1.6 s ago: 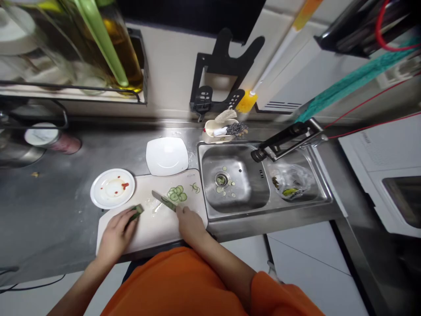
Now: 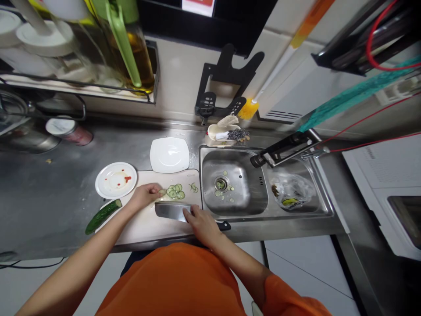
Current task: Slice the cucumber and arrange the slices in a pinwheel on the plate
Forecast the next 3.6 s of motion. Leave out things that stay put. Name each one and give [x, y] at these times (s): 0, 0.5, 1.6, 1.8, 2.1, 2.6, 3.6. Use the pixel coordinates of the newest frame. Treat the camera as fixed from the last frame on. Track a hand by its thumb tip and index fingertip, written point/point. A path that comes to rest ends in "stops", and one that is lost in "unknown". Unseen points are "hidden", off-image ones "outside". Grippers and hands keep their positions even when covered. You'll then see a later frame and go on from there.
kitchen knife: [175, 211] [178, 208] [169, 203] [169, 203] [168, 202] [178, 210] [180, 212]
thin cucumber slice: [162, 191] [160, 192] [157, 192] [157, 192] [157, 192] [157, 192] [141, 190]
left hand: [164, 193]/[158, 195] [157, 191]/[158, 186] [156, 193]/[157, 190] [156, 193]/[157, 190] [156, 193]/[157, 190] [153, 192]/[153, 193] [170, 194]/[173, 190]
right hand: [193, 219]/[183, 211] [192, 222]/[187, 221] [183, 218]/[178, 214] [183, 219]/[178, 215] [182, 218]/[177, 216] [195, 226]/[188, 223] [196, 226]/[190, 223]

